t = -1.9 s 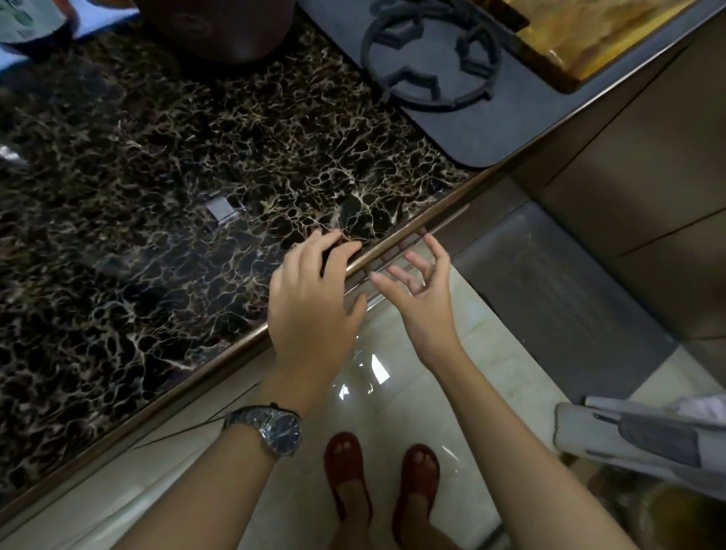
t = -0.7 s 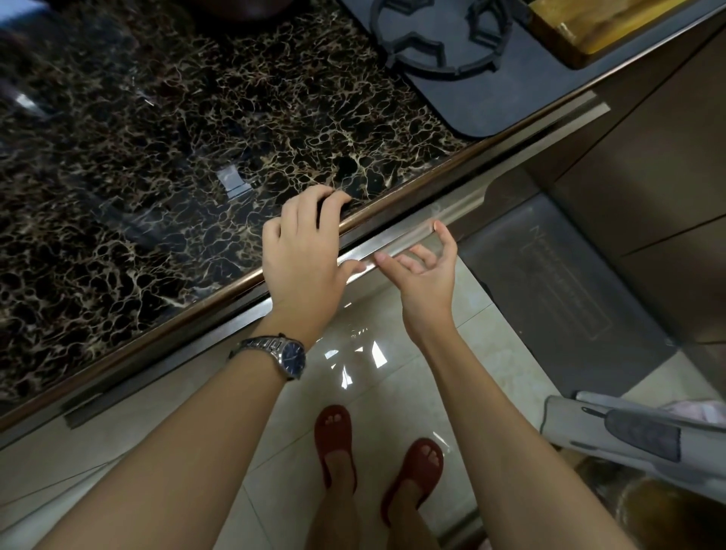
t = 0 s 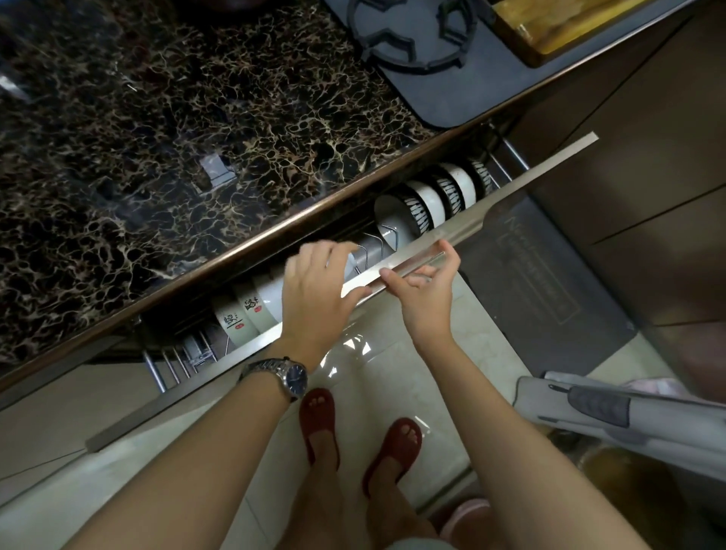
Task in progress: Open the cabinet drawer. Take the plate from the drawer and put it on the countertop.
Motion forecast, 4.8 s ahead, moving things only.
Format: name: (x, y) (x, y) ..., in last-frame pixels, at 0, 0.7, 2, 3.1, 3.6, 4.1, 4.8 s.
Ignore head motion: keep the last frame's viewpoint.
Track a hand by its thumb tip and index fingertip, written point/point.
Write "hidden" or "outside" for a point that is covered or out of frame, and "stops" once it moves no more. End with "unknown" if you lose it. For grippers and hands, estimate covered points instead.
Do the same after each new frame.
pull-out drawer with wire dish rack: (357, 278) (372, 306) (385, 320) stops
white plate with blue flowers: hidden (427, 197) (427, 197) (427, 197) (427, 197) (441, 194) (469, 193)
left hand: (374, 287)/(350, 251) (400, 348)/(400, 332) (423, 380)/(416, 365) (450, 239)/(439, 240) (474, 190)/(450, 189) (458, 210)/(443, 192) (478, 224)/(465, 200)
right hand: (382, 271)/(436, 235) (441, 319)/(449, 295) (501, 348)/(503, 316) (521, 202)/(507, 191) (503, 195)/(485, 178) (502, 195)/(486, 179) (481, 200)/(463, 169)

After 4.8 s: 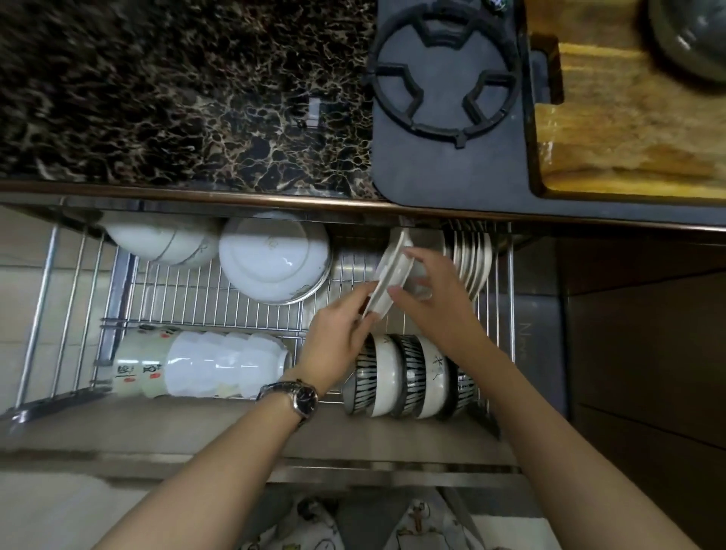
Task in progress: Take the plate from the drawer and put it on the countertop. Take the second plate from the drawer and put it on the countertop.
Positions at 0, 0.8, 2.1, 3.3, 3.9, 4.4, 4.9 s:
white plate with blue flowers: (389, 276) (300, 320) (238, 145) (243, 97) (232, 83) stops
left hand: (378, 310)/(382, 280) (297, 391)/(293, 343) (144, 159)/(121, 94) (168, 95)/(153, 41) (168, 138)/(177, 117) (407, 308)/(403, 294) (437, 274)/(426, 262)
right hand: (391, 290)/(401, 249) (294, 322)/(319, 268) (309, 152)/(307, 65) (305, 112)/(313, 48) (372, 158)/(390, 122) (503, 295)/(518, 256) (478, 306)/(489, 273)

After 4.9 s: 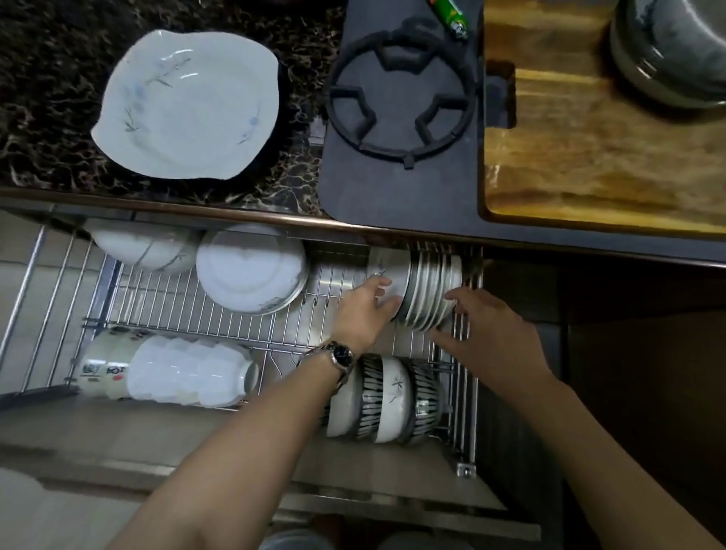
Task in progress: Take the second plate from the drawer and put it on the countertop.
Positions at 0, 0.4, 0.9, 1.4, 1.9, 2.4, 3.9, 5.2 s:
white plate with blue flowers: (389, 276) (391, 277) (390, 281) (382, 291) (343, 310) (319, 321) (122, 202) outside
left hand: (399, 294)/(391, 282) (409, 298)/(404, 279) (391, 297)/(390, 276) (374, 307)/(371, 286) (324, 345)/(327, 316) (312, 375)/(310, 335) outside outside
right hand: (425, 330)/(442, 296) (427, 328)/(441, 294) (418, 320)/(429, 289) (410, 319)/(419, 289) (334, 314)/(347, 270) (323, 314)/(332, 280) (160, 173)/(172, 92) outside

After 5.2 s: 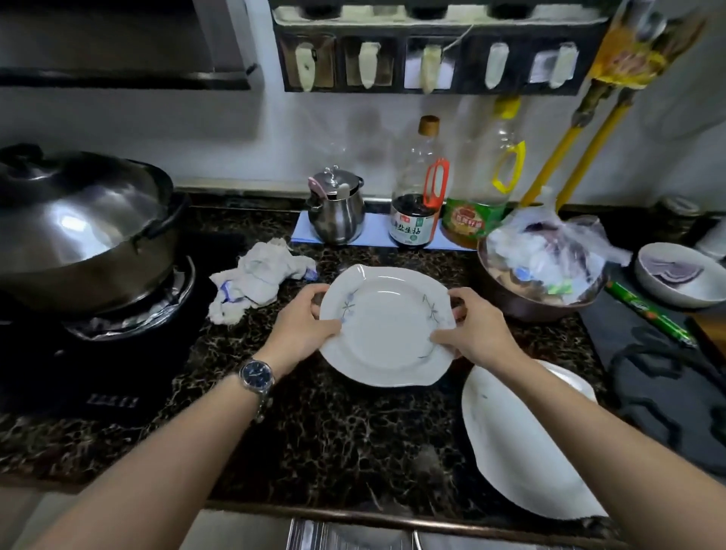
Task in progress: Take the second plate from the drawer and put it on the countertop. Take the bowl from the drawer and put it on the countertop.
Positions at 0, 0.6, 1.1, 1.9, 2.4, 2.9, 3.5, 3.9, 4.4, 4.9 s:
white plate with blue flowers: (387, 325) (385, 318) (384, 314) stops
blue striped shallow bowl: outside outside outside outside outside outside outside (639, 547) outside outside
left hand: (342, 325)/(338, 290) (344, 318)/(345, 287) (345, 312)/(346, 282) (346, 370)/(347, 358) outside outside outside outside outside outside
right hand: (432, 337)/(440, 296) (422, 330)/(433, 294) (418, 328)/(432, 292) (520, 372)/(523, 355) outside outside outside outside outside outside

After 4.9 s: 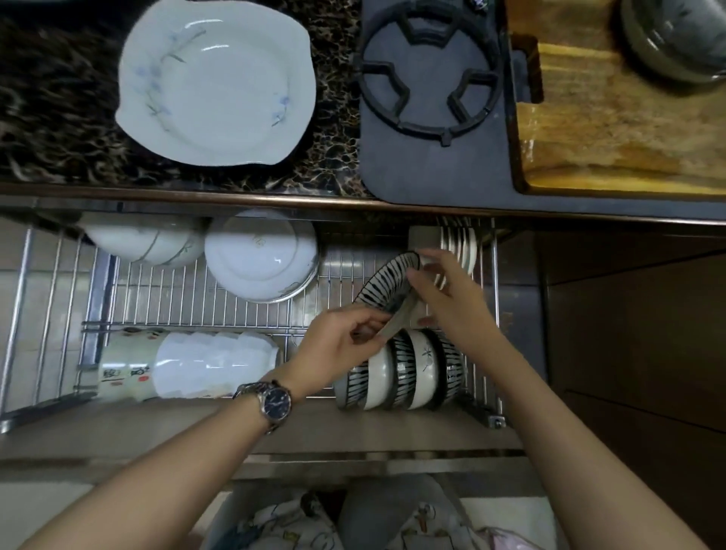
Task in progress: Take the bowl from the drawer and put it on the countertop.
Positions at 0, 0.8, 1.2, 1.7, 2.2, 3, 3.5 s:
blue striped shallow bowl: (388, 295) (310, 327) (279, 321) (211, 266) outside outside outside
left hand: (386, 339)/(395, 316) (265, 330)/(263, 301) (202, 340)/(208, 323) (71, 295)/(71, 254) outside outside outside
right hand: (410, 271)/(414, 251) (344, 313)/(350, 285) (316, 318)/(321, 276) (274, 285)/(260, 203) (15, 170)/outside outside outside

